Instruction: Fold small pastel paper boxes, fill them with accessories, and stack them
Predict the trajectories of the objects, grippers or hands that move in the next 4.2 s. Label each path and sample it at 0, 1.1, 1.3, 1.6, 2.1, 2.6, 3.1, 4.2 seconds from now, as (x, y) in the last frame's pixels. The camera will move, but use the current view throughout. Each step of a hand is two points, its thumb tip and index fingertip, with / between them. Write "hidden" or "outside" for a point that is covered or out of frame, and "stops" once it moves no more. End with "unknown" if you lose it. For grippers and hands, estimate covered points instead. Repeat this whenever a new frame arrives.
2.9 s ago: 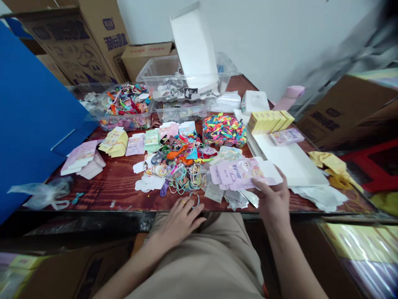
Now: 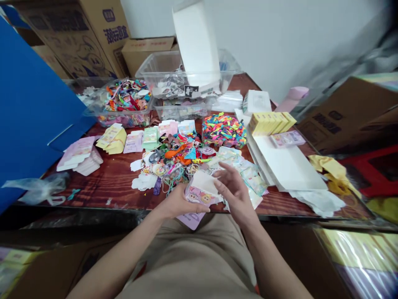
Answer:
lilac printed paper box: (199, 198) (197, 212) (193, 215) (177, 197) (107, 212) (125, 207) (147, 205) (192, 198)
white die-cut sticker: hidden hidden hidden hidden (134, 184) (138, 186) (142, 189) hidden
left hand: (211, 210)/(207, 196) (192, 191)/(193, 184) (190, 189)/(192, 183) (170, 195)/(167, 185) (105, 218)/(100, 200) (133, 211)/(116, 204) (155, 206)/(142, 193) (195, 205)/(187, 184)
right hand: (215, 182)/(214, 168) (204, 194)/(199, 190) (203, 202)/(195, 190) (191, 212)/(179, 203) (134, 187)/(133, 181) (136, 178)/(137, 179) (143, 194)/(143, 194) (211, 167)/(209, 165)

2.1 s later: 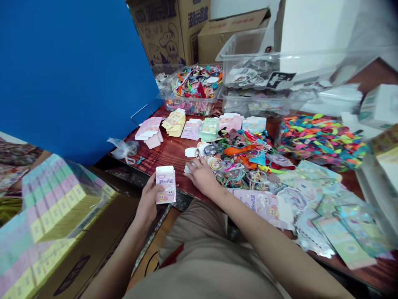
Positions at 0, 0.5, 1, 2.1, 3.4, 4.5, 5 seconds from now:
lilac printed paper box: (165, 184) (179, 186) (200, 193) (256, 209) (239, 200) (246, 209) (252, 206)
white die-cut sticker: (188, 169) (195, 172) (204, 177) hidden hidden hidden hidden
yellow and green plastic toy: hidden hidden hidden (280, 168) (283, 160) (243, 148) (243, 148)
left hand: (166, 189)/(160, 172) (185, 193)/(171, 180) (208, 197)/(197, 180) (257, 218)/(254, 191) (240, 211)/(235, 183) (246, 220)/(244, 189) (254, 218)/(250, 184)
right hand: (189, 171)/(187, 165) (191, 163)/(191, 165) (207, 183)/(203, 182) (302, 183)/(293, 178) (292, 165)/(286, 165) (331, 143)/(325, 144) (324, 140)/(328, 144)

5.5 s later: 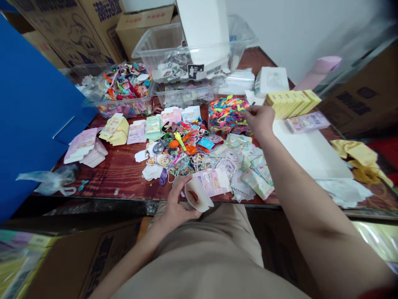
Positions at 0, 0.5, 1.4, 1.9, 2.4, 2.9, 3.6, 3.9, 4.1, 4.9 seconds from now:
lilac printed paper box: (196, 188) (199, 188) (204, 193) (211, 198) (208, 200) (194, 201) (188, 211) (188, 207) (176, 204) (170, 188)
yellow and green plastic toy: (180, 140) (180, 140) (180, 140) (180, 140) (180, 140) (180, 140) (180, 140) (180, 140) (180, 140) (178, 186)
small yellow and blue accessory: (244, 110) (206, 181) hidden hidden hidden hidden hidden hidden hidden hidden
shiny pastel card packet: hidden hidden (254, 175) (233, 166) (217, 190) (194, 199) (187, 209) hidden hidden hidden
right hand: (239, 111)/(242, 115) (207, 179)/(205, 181) (247, 172)/(248, 164) (229, 164)/(227, 156) (219, 191)/(210, 186) (207, 210)/(202, 198) (201, 224)/(194, 202) (196, 212)/(191, 201) (195, 175)/(193, 174) (197, 185)/(197, 191)

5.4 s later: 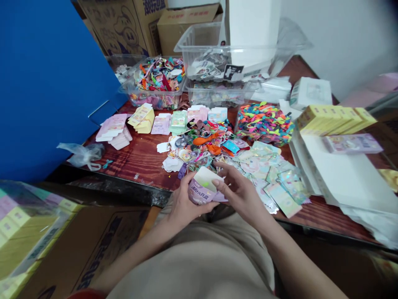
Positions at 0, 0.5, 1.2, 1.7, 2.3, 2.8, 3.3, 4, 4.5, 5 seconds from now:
lilac printed paper box: (203, 186) (204, 199) (210, 201) (210, 199) (220, 196) (227, 194) (355, 139) stops
lilac printed paper box: (221, 194) (221, 194) (221, 194) (221, 194) (221, 194) (221, 194) (221, 194) (231, 186) (227, 208) (229, 201)
left hand: (214, 201)/(195, 172) (197, 184)/(197, 176) (204, 185)/(209, 173) (203, 182)/(209, 172) (218, 174)/(219, 166) (223, 173)/(226, 164) (227, 199)/(228, 185) (219, 192)/(226, 176) (239, 224)/(235, 214) (231, 202)/(227, 181)
right hand: (214, 179)/(211, 167) (213, 190)/(204, 183) (219, 188)/(212, 182) (222, 194)/(211, 182) (241, 193)/(238, 172) (242, 192)/(241, 183) (364, 133)/(375, 130) (234, 180)/(235, 172) (238, 206)/(232, 195) (233, 186)/(228, 180)

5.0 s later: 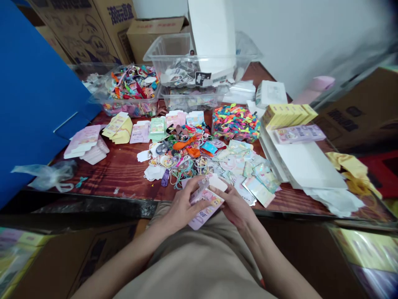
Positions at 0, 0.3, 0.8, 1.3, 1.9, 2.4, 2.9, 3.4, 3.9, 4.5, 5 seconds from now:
lilac printed paper box: (206, 203) (202, 209) (198, 211) (181, 221) (168, 220) (135, 207) (134, 199) (143, 192) (129, 194) (170, 194) (197, 194)
white die-cut sticker: hidden hidden hidden hidden (153, 173) (153, 173) (153, 173) (157, 170) (156, 170) (173, 178) hidden
left hand: (211, 202)/(207, 183) (198, 186)/(198, 179) (195, 190)/(196, 178) (178, 199)/(182, 186) (165, 195)/(165, 184) (130, 200)/(119, 184) (123, 193)/(127, 187) (152, 198)/(136, 186) (129, 188)/(134, 181) (175, 198)/(166, 178) (200, 202)/(192, 178)
right hand: (210, 188)/(208, 182) (216, 196)/(206, 187) (210, 195)/(205, 188) (196, 208)/(189, 197) (182, 211)/(172, 191) (152, 177)/(149, 172) (150, 165)/(155, 165) (158, 163)/(161, 166) (159, 167)/(161, 167) (175, 182)/(171, 184) (250, 159)/(250, 152)

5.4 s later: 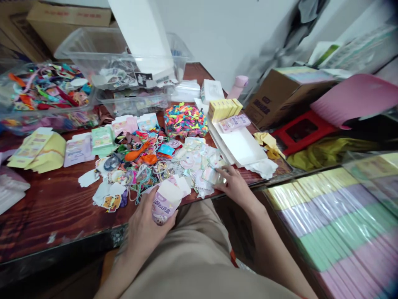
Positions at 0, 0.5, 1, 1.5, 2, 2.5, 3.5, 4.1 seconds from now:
lilac printed paper box: (165, 203) (176, 199) (180, 207) (166, 219) (176, 211) (176, 216) (150, 215) (150, 206)
shiny pastel green card packet: (213, 176) (215, 171) (213, 175) (213, 173) (215, 169) (181, 202) (152, 212) hidden
small blue packet: (166, 150) (166, 150) (166, 150) (166, 150) (166, 150) (166, 150) (162, 199) hidden
left hand: (170, 208)/(158, 186) (178, 208)/(169, 185) (180, 215)/(174, 191) (176, 232)/(160, 200) (175, 218)/(169, 195) (176, 219)/(173, 197) (155, 221)/(135, 202) (158, 213)/(136, 196)
right hand: (214, 183)/(213, 168) (216, 177)/(217, 162) (216, 175)/(214, 167) (216, 174)/(216, 166) (228, 161)/(223, 155) (185, 201)/(174, 204) (165, 192)/(157, 187) (173, 147)/(168, 147)

